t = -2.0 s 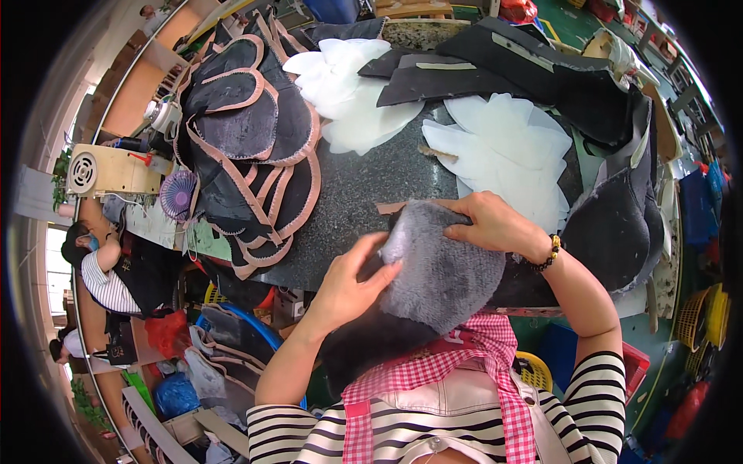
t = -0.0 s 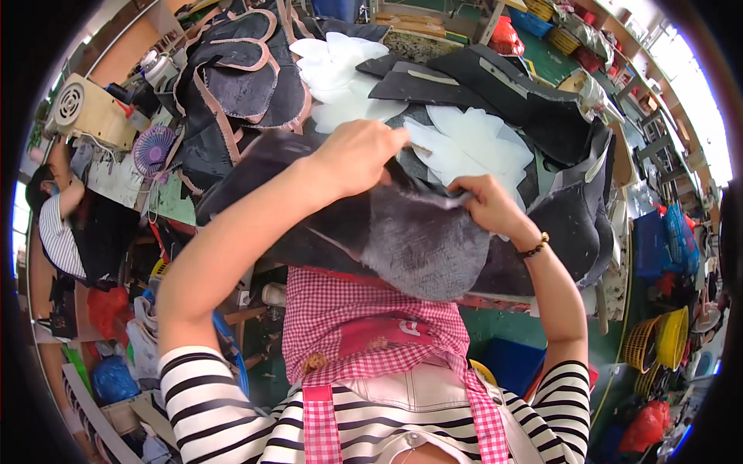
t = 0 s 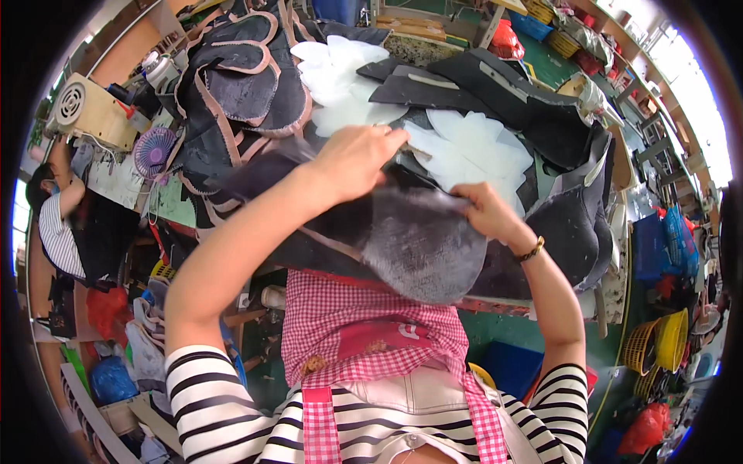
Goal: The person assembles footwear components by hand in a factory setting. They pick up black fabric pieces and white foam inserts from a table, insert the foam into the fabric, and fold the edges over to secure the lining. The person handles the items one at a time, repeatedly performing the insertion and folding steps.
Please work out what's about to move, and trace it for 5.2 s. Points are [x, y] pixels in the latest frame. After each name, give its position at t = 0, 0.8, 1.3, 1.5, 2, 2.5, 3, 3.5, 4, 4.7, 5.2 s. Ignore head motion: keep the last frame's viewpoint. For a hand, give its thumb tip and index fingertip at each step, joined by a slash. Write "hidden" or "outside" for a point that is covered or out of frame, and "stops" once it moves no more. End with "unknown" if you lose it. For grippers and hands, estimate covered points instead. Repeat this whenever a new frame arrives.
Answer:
black boot upper with grey fur lining: [371, 230] [381, 207] [378, 206] [377, 208] [369, 211] [395, 201] [410, 229] [396, 255] [462, 421] hidden outside
left hand: [383, 189]/[400, 156] [371, 278]/[400, 238] [343, 233]/[372, 218] [340, 225]/[369, 215] [305, 217]/[302, 199] [331, 168]/[308, 141] [328, 178]/[317, 148] [321, 186]/[303, 150] [324, 206]/[312, 178] [333, 231]/[322, 208] [324, 214]/[317, 194]
right hand: [465, 215]/[449, 204] [425, 209]/[436, 191] [432, 283]/[428, 240] [415, 293]/[405, 257] [362, 288]/[368, 229] [355, 260]/[355, 209] [384, 185]/[402, 178] [390, 207]/[375, 149] [335, 156]/[346, 121] [279, 193]/[270, 129] [314, 118]/[333, 126]

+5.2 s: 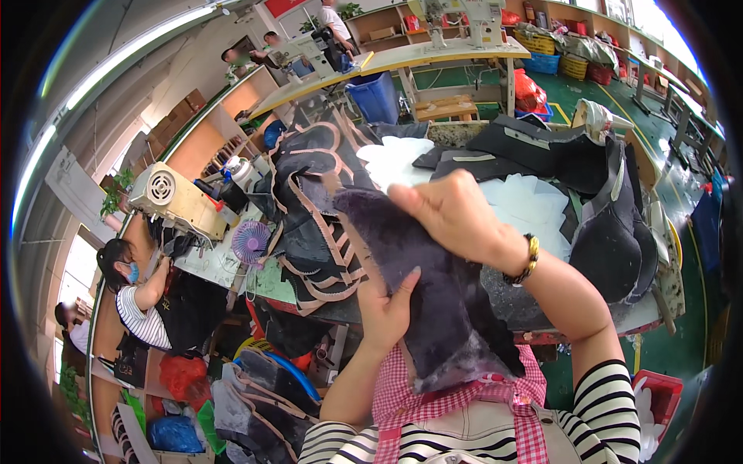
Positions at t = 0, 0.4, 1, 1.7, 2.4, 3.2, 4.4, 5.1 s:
black boot upper with grey fur lining: [432, 296] [315, 332] [201, 425] [240, 410] hidden hidden hidden hidden
black boot upper with pink trim: hidden hidden hidden [305, 208] [337, 133] [379, 223] stops
white half-moon toe insert: hidden hidden hidden hidden hidden [529, 221] [436, 189] [426, 261]
left hand: [407, 272]/[401, 259] [361, 275]/[355, 265] outside/[217, 459] [289, 204]/[262, 198] [321, 232]/[336, 217] [520, 229]/[520, 225] [407, 191]/[411, 194] [382, 266]/[380, 245]
right hand: [392, 205]/[405, 209] [431, 292]/[436, 292] [472, 256]/[462, 245] [459, 289]/[448, 283] [464, 258]/[455, 242] [549, 212]/[542, 201] [492, 205]/[478, 209] [465, 255]/[484, 253]

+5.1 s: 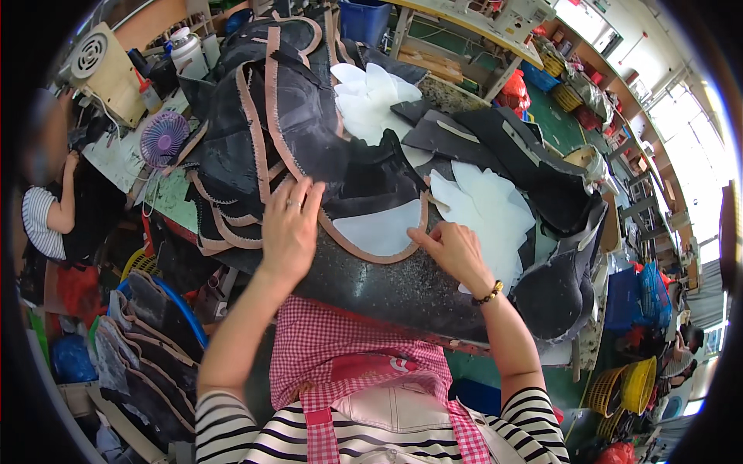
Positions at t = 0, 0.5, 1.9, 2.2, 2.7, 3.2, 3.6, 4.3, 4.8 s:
black boot upper with pink trim: [325, 162] [408, 236] [405, 269] stops
white half-moon toe insert: [377, 230] [486, 273] stops
white notched heel insert: hidden hidden [372, 121] [369, 114] [403, 179] [373, 245] [405, 210] [527, 197] [470, 218]
white notched heel insert: hidden hidden hidden hidden [405, 182] [373, 246] [405, 212] [455, 186] [374, 158]
left hand: [318, 214]/[326, 189] [372, 280]/[386, 261] [347, 122]/[347, 119] [344, 116]/[350, 99] [373, 207]/[378, 190] [344, 274]/[345, 279] [385, 233]/[392, 221] [425, 205]/[430, 193] [388, 201]/[380, 213]
right hand: [416, 232]/[437, 238] [523, 243]/[529, 238] [359, 126]/[373, 119] [391, 100]/[388, 104] [471, 196]/[470, 178] [405, 279]/[401, 263] [457, 236]/[446, 227] [548, 196]/[536, 203] [470, 244]/[483, 232]

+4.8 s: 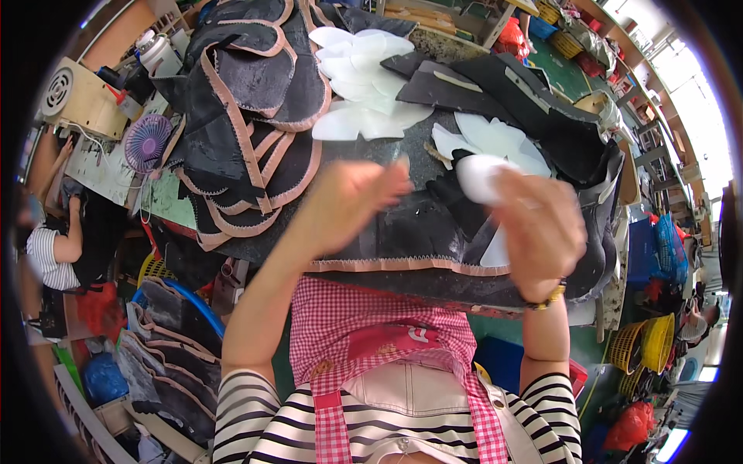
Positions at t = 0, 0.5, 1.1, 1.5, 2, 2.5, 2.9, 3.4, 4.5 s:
black boot upper with pink trim: [424, 238] [424, 238] [430, 220] [467, 217] [509, 423] [467, 264] [472, 314] [482, 302] [456, 295]
white notched heel insert: [485, 177] [383, 226] [385, 230] [382, 236] hidden hidden hidden hidden hidden
black fur-backed lining piece: [594, 226] [594, 226] [594, 226] [594, 226] [594, 226] [594, 226] [594, 226] [580, 229] [463, 198]
left hand: [390, 166]/[384, 179] [354, 226]/[360, 225] [360, 266]/[363, 243] [364, 251]/[369, 229] [394, 353]/[422, 288] [404, 309]/[387, 308] [431, 335]/[443, 289] [413, 340]/[403, 322] [433, 301]/[413, 294]
right hand: [488, 207]/[501, 193] [411, 265]/[402, 235] [393, 264]/[392, 250] [399, 260]/[406, 250] [443, 325]/[403, 297] [448, 270]/[456, 259] [459, 325]/[455, 301] [581, 206]/[579, 194] [556, 159]/[558, 156]

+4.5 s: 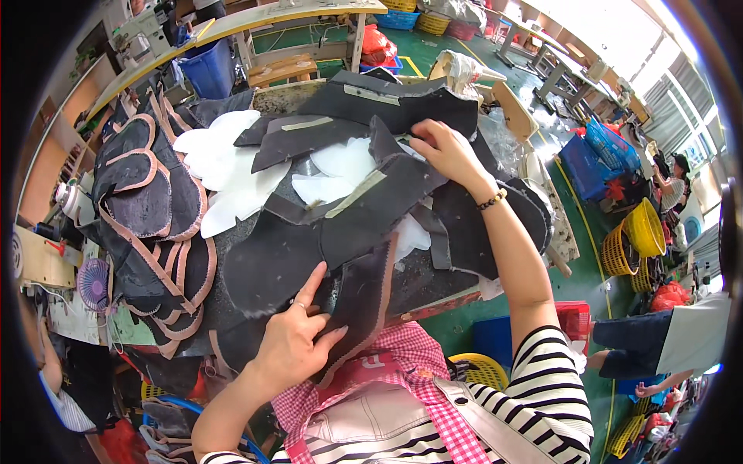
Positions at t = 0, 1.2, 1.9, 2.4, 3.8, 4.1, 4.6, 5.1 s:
black boot upper with pink trim: [331, 325] [402, 286] [327, 349] [271, 407] [358, 317] [355, 318] [366, 353] [381, 376]
black fur-backed lining piece: [331, 232] [370, 227] [324, 270] [305, 298] [266, 324] [261, 323] [312, 318] [339, 340]
black fur-backed lining piece: [459, 220] [447, 216] [467, 185] [488, 197] stops
left hand: [342, 333]/[323, 333] [334, 331]/[321, 313] [327, 365]/[311, 354] [274, 435]/[257, 418] [361, 296]/[333, 298] [367, 300]/[341, 297] [343, 357]/[318, 339] [364, 369]/[345, 345]
right hand: [411, 144]/[415, 139] [383, 190]/[376, 192] [392, 144]/[393, 122] [373, 282]/[371, 250] [403, 299]/[406, 275] [393, 283]/[386, 255] [402, 331]/[402, 312] [416, 341]/[405, 341]

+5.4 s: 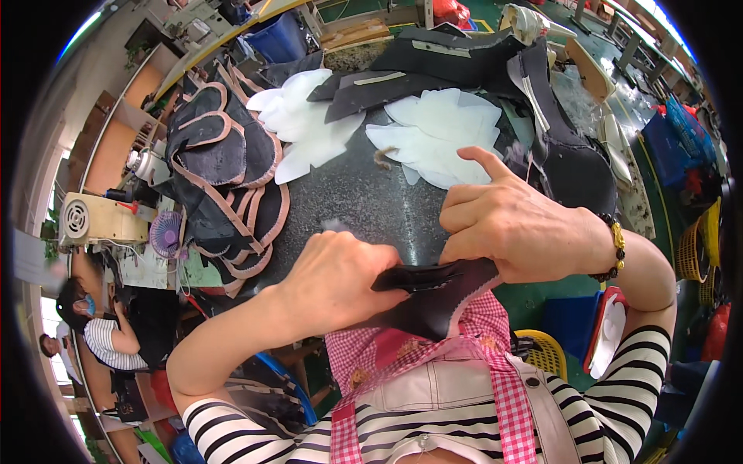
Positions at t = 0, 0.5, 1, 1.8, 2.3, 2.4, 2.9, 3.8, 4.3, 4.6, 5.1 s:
black boot upper with pink trim: [430, 299] [408, 303] [408, 333] [402, 305] [405, 306] [405, 304] [407, 308] [400, 335] [387, 357] [381, 349] [378, 376]
black fur-backed lining piece: [412, 276] [421, 250] [411, 285] [398, 227] [408, 223] [408, 221] [409, 214] [420, 251] [414, 275] [418, 281] [428, 256]
left hand: [396, 297]/[384, 275] [411, 283]/[382, 271] [407, 311]/[378, 293] [389, 294]/[366, 243] [384, 283]/[378, 264] [380, 279]/[379, 263] [368, 258]/[359, 252] [381, 294]/[352, 290] [380, 320]/[377, 303] [371, 318]/[368, 295] [390, 362]/[406, 339]
right hand: [487, 254]/[460, 259] [433, 272]/[427, 251] [432, 300]/[429, 279] [461, 283]/[456, 256] [449, 263]/[449, 239] [450, 261]/[450, 238] [455, 263]/[461, 241] [441, 301]/[467, 278] [411, 325]/[453, 303] [409, 329]/[462, 298] [409, 355]/[449, 322]

